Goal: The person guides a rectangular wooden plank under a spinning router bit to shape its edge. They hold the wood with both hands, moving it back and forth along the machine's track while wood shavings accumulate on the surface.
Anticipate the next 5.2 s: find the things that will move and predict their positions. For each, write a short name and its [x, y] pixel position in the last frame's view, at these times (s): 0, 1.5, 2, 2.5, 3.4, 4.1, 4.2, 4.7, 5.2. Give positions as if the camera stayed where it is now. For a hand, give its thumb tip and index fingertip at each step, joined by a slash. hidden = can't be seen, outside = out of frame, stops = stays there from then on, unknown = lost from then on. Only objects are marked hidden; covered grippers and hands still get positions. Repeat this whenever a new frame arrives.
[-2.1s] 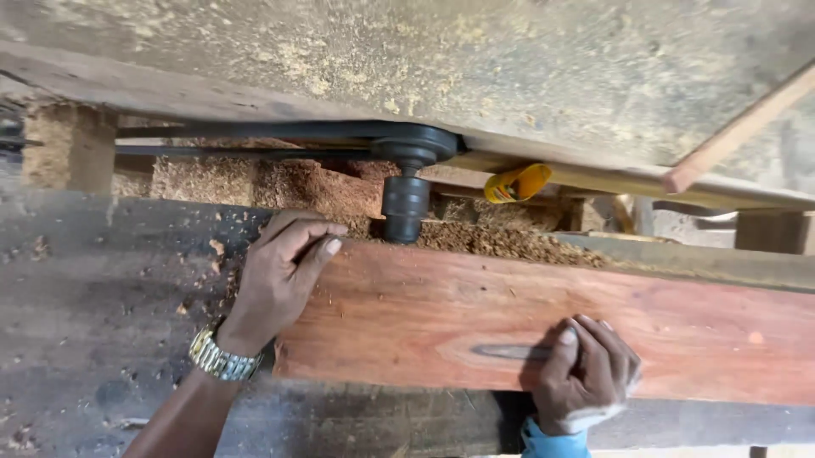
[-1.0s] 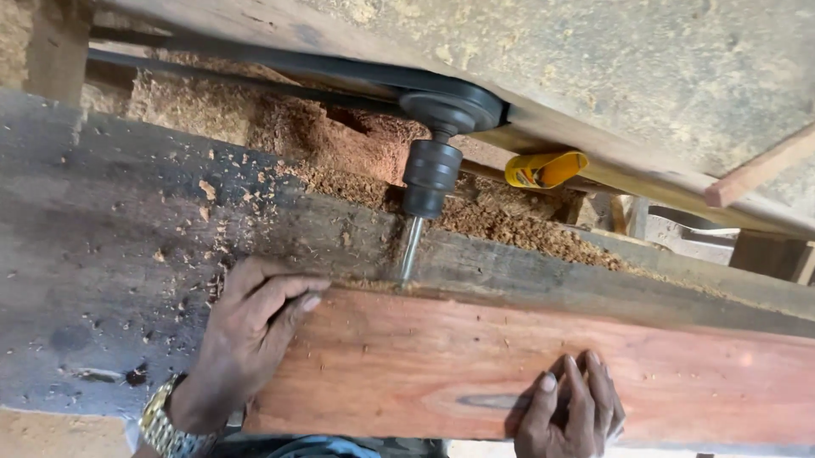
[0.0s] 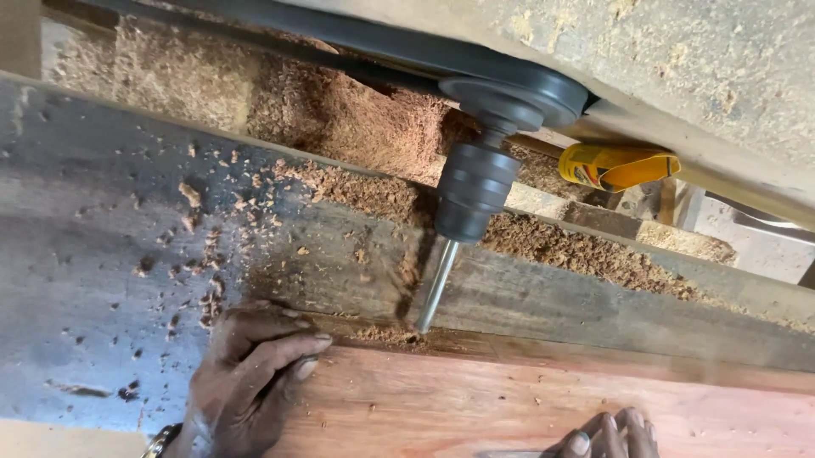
reddish wooden plank: [548, 410] [519, 406] [483, 428] [481, 424] [476, 420] [478, 415] [476, 413] [518, 403] [521, 403]
right hand: [588, 431]/[608, 415] [542, 420]/[569, 401] [516, 394]/[552, 366] [508, 381]/[544, 362] [503, 369]/[536, 352] [512, 371]/[541, 358] [516, 366]/[540, 358] [519, 444]/[535, 424] [528, 422]/[528, 410]

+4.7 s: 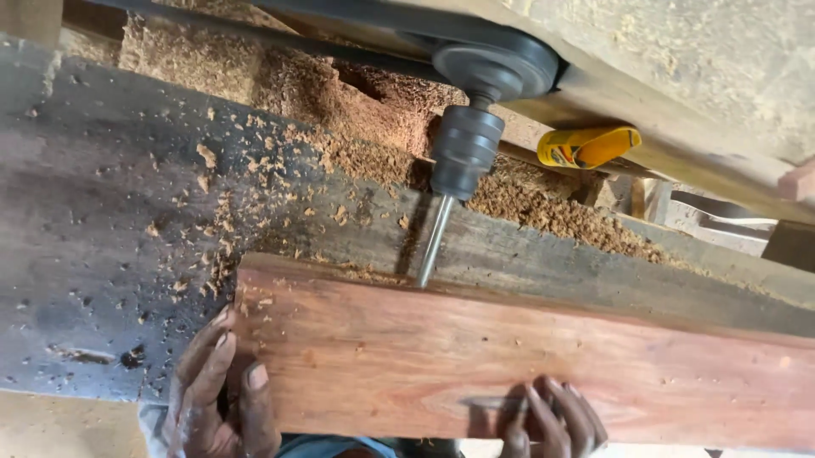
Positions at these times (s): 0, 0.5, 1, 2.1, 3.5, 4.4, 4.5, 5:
reddish wooden plank: [522, 365] [527, 360] [538, 360] [537, 352] [544, 352] [555, 350] [568, 345] [654, 421]
left hand: [253, 365]/[229, 340] [233, 368]/[227, 335] [237, 362]/[244, 337] [240, 349]/[246, 326] [236, 341]/[244, 315] [249, 327]/[254, 303] [244, 321]/[247, 299] [304, 312]/[284, 253]
right hand: [522, 413]/[536, 394] [531, 387]/[530, 377] [538, 386]/[533, 377] [534, 380]/[537, 367] unknown

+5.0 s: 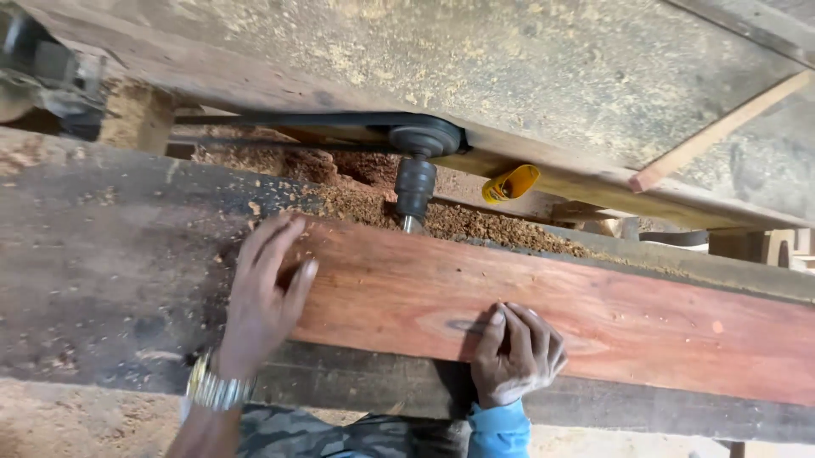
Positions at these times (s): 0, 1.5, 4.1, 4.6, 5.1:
reddish wooden plank: [554, 312] [521, 292] [505, 299] [568, 306] [586, 340]
left hand: [311, 261]/[298, 223] [262, 288]/[264, 274] [272, 323]/[281, 318] [335, 252]/[324, 215] [341, 241]/[338, 215]
right hand: [501, 312]/[504, 308] [488, 313]/[489, 311] [508, 305]/[505, 310] [498, 305]/[508, 297] [453, 262]/[473, 249]

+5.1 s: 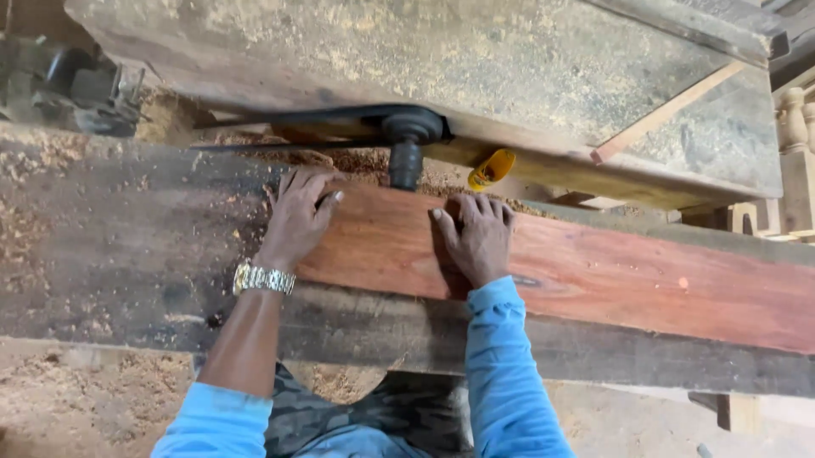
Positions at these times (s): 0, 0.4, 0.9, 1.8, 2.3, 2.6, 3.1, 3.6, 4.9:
reddish wooden plank: [550, 267] [536, 275] [496, 248] [437, 249] [437, 243] [437, 242] [434, 244] [461, 271] [463, 252]
left hand: [340, 196]/[337, 177] [333, 220]/[330, 206] [328, 236]/[323, 213] [326, 265]/[312, 246] [329, 261]/[314, 241] [330, 259]/[315, 238] [332, 259]/[316, 238] [330, 252]/[315, 230] [333, 240]/[318, 220]
right hand: [436, 212]/[452, 202] [425, 232]/[444, 223] [420, 245]/[434, 221] [421, 262]/[447, 239] [419, 251]/[443, 234] [421, 252]/[445, 235] [425, 254]/[447, 235] [482, 330]/[505, 306] [486, 289]/[502, 277]

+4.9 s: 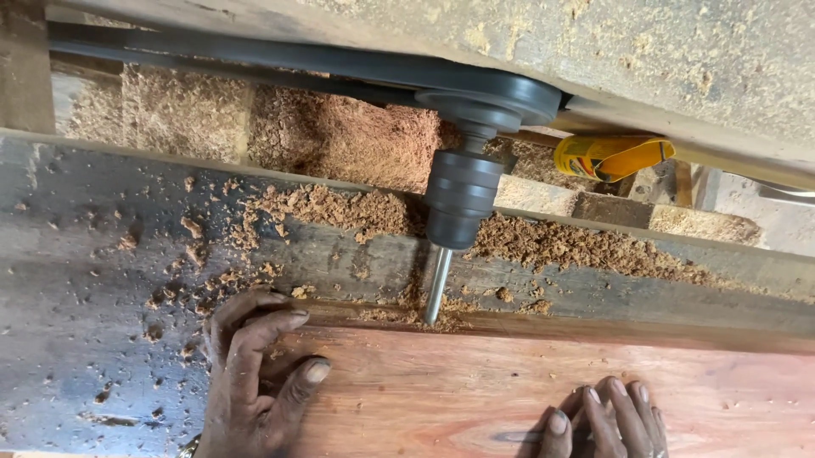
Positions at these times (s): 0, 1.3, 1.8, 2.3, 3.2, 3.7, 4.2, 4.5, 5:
reddish wooden plank: [548, 394] [555, 387] [570, 385] [579, 385] [587, 378] [645, 440] outside outside outside
left hand: [325, 366]/[298, 318] [332, 346]/[303, 294] [342, 331]/[317, 274] [344, 319]/[320, 260] [359, 299]/[337, 232] [343, 331]/[332, 263] [316, 390]/[304, 322] [306, 388]/[291, 335] [488, 455]/[500, 423]
right hand: [563, 413]/[591, 393] [578, 407]/[591, 393] [591, 408]/[593, 394] [603, 403]/[600, 395] [626, 388]/[619, 381] [594, 372]/[635, 354] [510, 386]/[556, 353] [490, 387]/[529, 350] [514, 399]/[537, 369]

